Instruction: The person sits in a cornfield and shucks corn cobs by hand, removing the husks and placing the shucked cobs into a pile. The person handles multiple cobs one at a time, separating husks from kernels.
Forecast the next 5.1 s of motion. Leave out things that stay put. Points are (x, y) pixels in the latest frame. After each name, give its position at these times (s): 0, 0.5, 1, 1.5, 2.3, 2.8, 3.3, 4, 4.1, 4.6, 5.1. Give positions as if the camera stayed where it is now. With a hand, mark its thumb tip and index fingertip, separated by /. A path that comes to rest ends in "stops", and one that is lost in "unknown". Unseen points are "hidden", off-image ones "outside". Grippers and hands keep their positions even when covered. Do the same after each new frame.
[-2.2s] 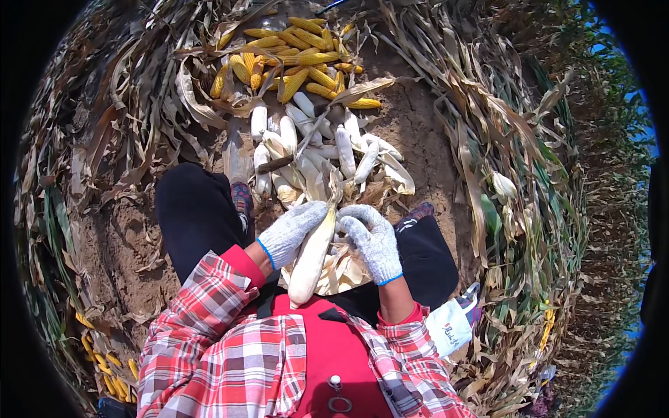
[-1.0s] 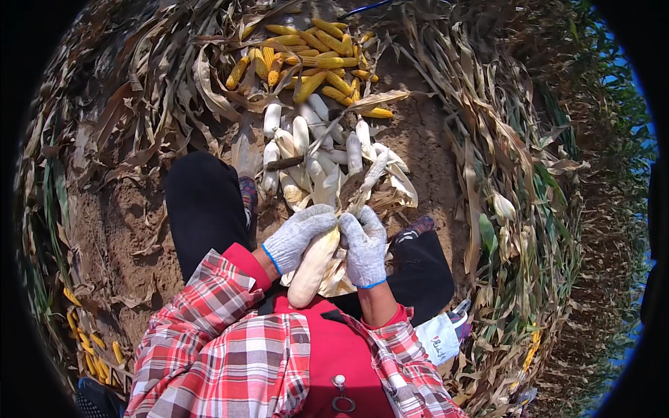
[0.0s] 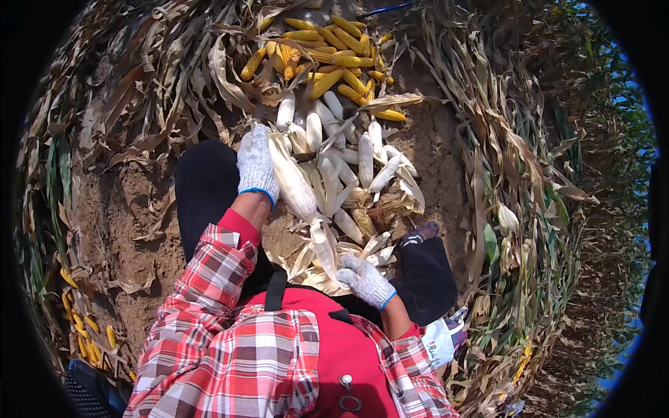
corn cob with pale husk: (292, 182) (329, 216) (345, 226) (344, 228) (339, 235) (341, 233) (343, 236) (360, 234) (363, 231) (349, 251) (343, 263)
left hand: (259, 130)/(272, 130) (315, 174)/(322, 167) (335, 197)/(329, 192) (332, 198)/(325, 201) (328, 183)/(331, 192) (337, 191)/(338, 189) (332, 193)/(332, 193) (333, 224)/(327, 224) (333, 222)/(328, 219) (337, 245)/(338, 238) (335, 260)/(337, 255)
right hand: (339, 267)/(339, 266) (339, 225)/(343, 205) (333, 236)/(354, 214) (332, 240)/(352, 216) (331, 246)/(342, 223) (332, 246)/(346, 222) (336, 243)/(349, 225) (359, 234)/(368, 218) (367, 228)/(375, 211) (363, 221)/(348, 219) (348, 234)/(341, 227)

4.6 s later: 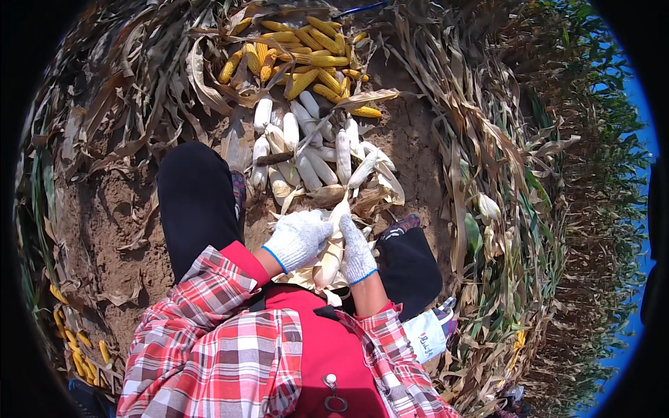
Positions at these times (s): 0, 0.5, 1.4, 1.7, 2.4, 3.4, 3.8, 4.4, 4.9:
corn cob with pale husk: (332, 247) (326, 258) (320, 246) (334, 247) (413, 185) (399, 166) (396, 133) (354, 126) (337, 148)
tuft of brown corn silk: hidden hidden hidden hidden hidden hidden hidden (378, 91) (347, 108)
left hand: (319, 241)/(320, 234) (318, 256)/(320, 251) (320, 289)/(324, 282) (315, 289)/(317, 282) (278, 263)/(279, 261) (369, 189)/(358, 168) (368, 179)/(369, 178) (367, 140)/(349, 126) (354, 158)/(341, 146)
right hand: (344, 216)/(329, 215) (330, 230)/(323, 223) (336, 233)/(312, 231) (346, 217)/(343, 219) (439, 163)/(433, 170) (426, 149)/(420, 149) (363, 153)/(352, 151) (336, 167)/(335, 161) (309, 200)/(308, 203)

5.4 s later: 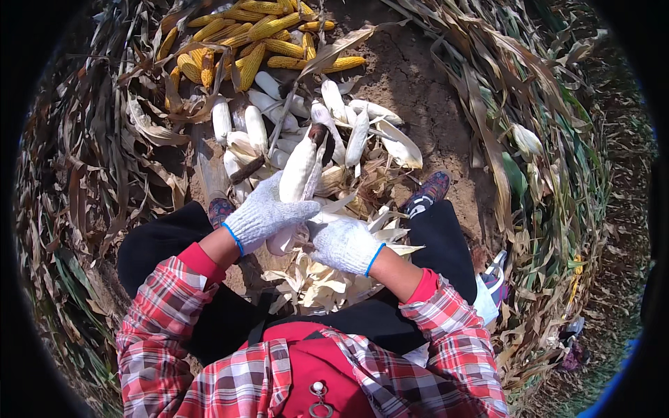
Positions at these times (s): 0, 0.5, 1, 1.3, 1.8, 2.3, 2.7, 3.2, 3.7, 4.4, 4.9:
corn cob with pale husk: (296, 188) (296, 182) (272, 176) (294, 202) (311, 203) (317, 200) (323, 209) (301, 188) (299, 183) (305, 195) (288, 183)
tuft of brown corn silk: (319, 135) (320, 121) (291, 115) (335, 147) (358, 127) (379, 128) (412, 158) (468, 263) hidden hidden hidden
left hand: (317, 209)/(310, 182) (317, 188)/(311, 173) (274, 158)/(281, 161) (302, 187)/(308, 184) (323, 232)/(314, 199) (325, 229)/(313, 192) (323, 240)/(312, 206) (307, 216)/(297, 194) (296, 177)/(305, 178) (316, 191)/(317, 190) (281, 151)/(300, 167)
right hand: (313, 249)/(313, 235) (367, 193)/(377, 172) (334, 266)/(336, 236) (327, 207)/(321, 195) (352, 154)/(342, 157) (374, 150)/(362, 154) (436, 144)/(427, 146) (469, 259)/(487, 245) (419, 169)/(420, 155) (329, 151)/(323, 149) (331, 136)/(325, 137)

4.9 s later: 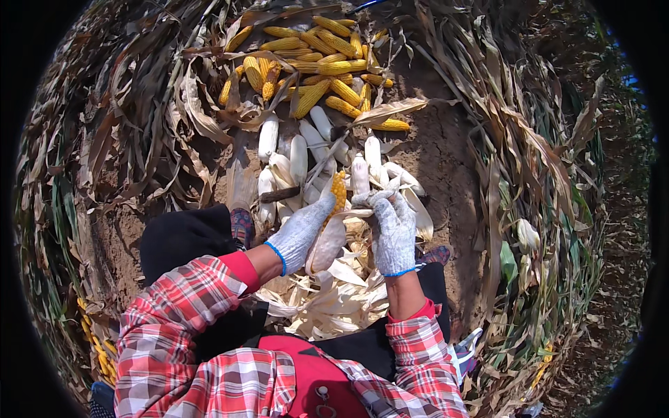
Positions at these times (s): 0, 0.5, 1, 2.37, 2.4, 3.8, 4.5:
corn cob with pale husk: (329, 225) (285, 170) (322, 193) (387, 200) (391, 199) hidden hidden
pale corn husk: hidden (264, 148) (305, 181) (303, 188) (304, 188) (283, 260) hidden
left hand: (331, 195)/(342, 214) (276, 144)/(290, 150) (308, 179)/(321, 181) (318, 188)/(318, 191) (318, 191)/(317, 195) (325, 277)/(328, 272) (323, 320)/(331, 305)
right hand: (378, 199)/(373, 197) (311, 279)/(309, 281) (328, 236)/(342, 209) (397, 193)/(375, 183) (405, 189)/(381, 177) (321, 171)/(320, 153) (329, 315)/(328, 307)

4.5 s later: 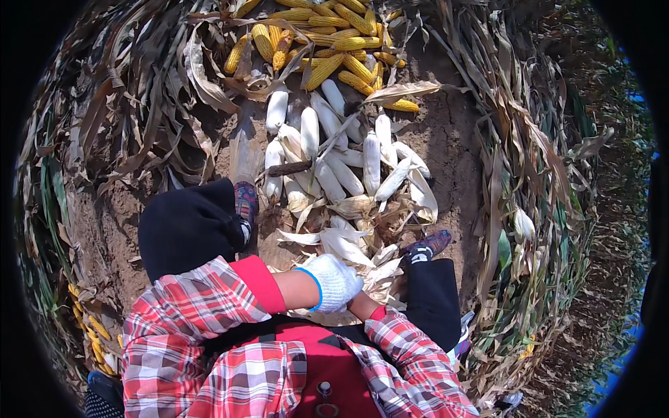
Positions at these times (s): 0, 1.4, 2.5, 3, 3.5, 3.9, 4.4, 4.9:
corn cob with pale husk and dark silk: (344, 227) (344, 227) (322, 240) (345, 225) (335, 211) (323, 197) (342, 237) (338, 247)
left hand: (337, 302)/(344, 286) (331, 311)/(331, 304) (330, 299)/(330, 288) (355, 216)/(333, 186) (343, 194)/(332, 187) (333, 176)/(321, 172) (355, 227)/(342, 217) (362, 243)/(335, 226)
right hand: (331, 294)/(329, 285) (335, 255)/(344, 255) (318, 236)/(309, 240) (339, 229)/(339, 209) (363, 220)/(355, 203) (368, 221)/(372, 204) (366, 208)/(362, 200) (360, 208)/(360, 205)

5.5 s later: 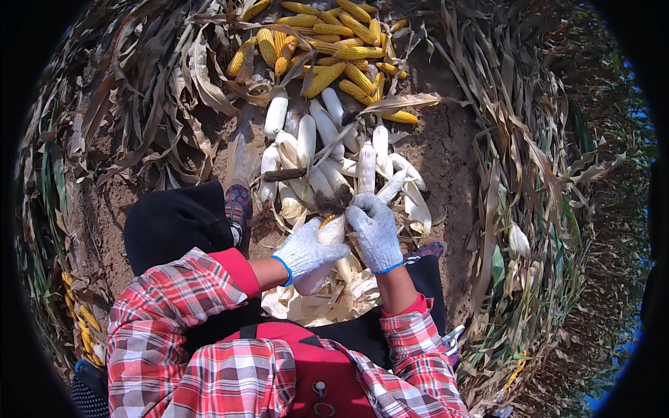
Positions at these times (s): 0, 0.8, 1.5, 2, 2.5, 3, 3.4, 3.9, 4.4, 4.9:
corn cob with pale husk and dark silk: (322, 253) (326, 247) (329, 252) (329, 236) (331, 254) (319, 212) (331, 233) (325, 201) (342, 199) (361, 197)
left hand: (346, 250)/(320, 230) (345, 243)/(334, 235) (353, 241)/(347, 234) (338, 201)/(342, 207) (349, 221)/(352, 228) (308, 159)/(334, 171) (334, 183)/(344, 189) (317, 154)/(325, 158) (324, 176)/(328, 173) (341, 182)/(340, 177)
right hand: (351, 209)/(352, 211) (366, 193)/(356, 189) (365, 198)/(356, 197) (383, 196)/(377, 192) (360, 206)/(360, 197) (376, 221)/(374, 216) (371, 214)/(365, 210) (343, 238)/(354, 211) (348, 226)/(343, 211) (375, 220)/(339, 219)

